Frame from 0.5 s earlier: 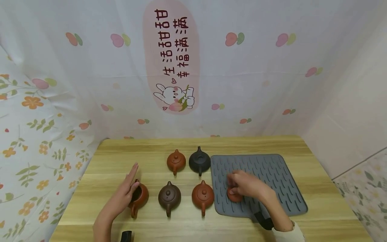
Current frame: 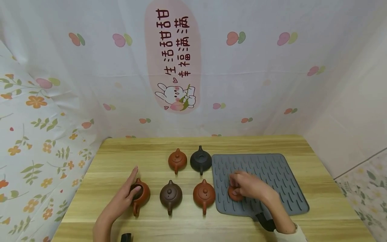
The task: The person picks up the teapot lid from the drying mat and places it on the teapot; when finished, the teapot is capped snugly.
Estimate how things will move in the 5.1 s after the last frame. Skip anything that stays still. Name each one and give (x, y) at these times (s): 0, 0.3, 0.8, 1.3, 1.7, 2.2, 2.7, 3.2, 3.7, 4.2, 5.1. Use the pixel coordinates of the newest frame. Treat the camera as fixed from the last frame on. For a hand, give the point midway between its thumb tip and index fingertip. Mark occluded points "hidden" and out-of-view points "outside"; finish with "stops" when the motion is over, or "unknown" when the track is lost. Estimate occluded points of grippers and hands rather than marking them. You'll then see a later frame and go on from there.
red clay teapot lid: (236, 193) (236, 193) (236, 193) (236, 193) (236, 192) (223, 187) (207, 182) (189, 180) (172, 183) (164, 183) (148, 187)
left hand: (141, 177) (136, 183) (136, 189) stops
right hand: (235, 191) (238, 191) (239, 191) (239, 192) (239, 192) (224, 188) (210, 182) (191, 179) (174, 182) (165, 182) (149, 186)

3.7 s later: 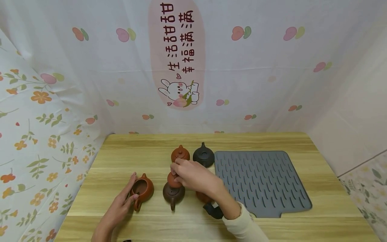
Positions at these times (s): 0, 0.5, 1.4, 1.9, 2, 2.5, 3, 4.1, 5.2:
red clay teapot lid: (175, 179) (168, 179) (151, 183) (143, 183) (143, 184) (142, 183) (141, 183) (139, 186) (139, 188)
right hand: (177, 178) (168, 178) (152, 182) (146, 181) (145, 181) (143, 180) (141, 180) (138, 182) (138, 185)

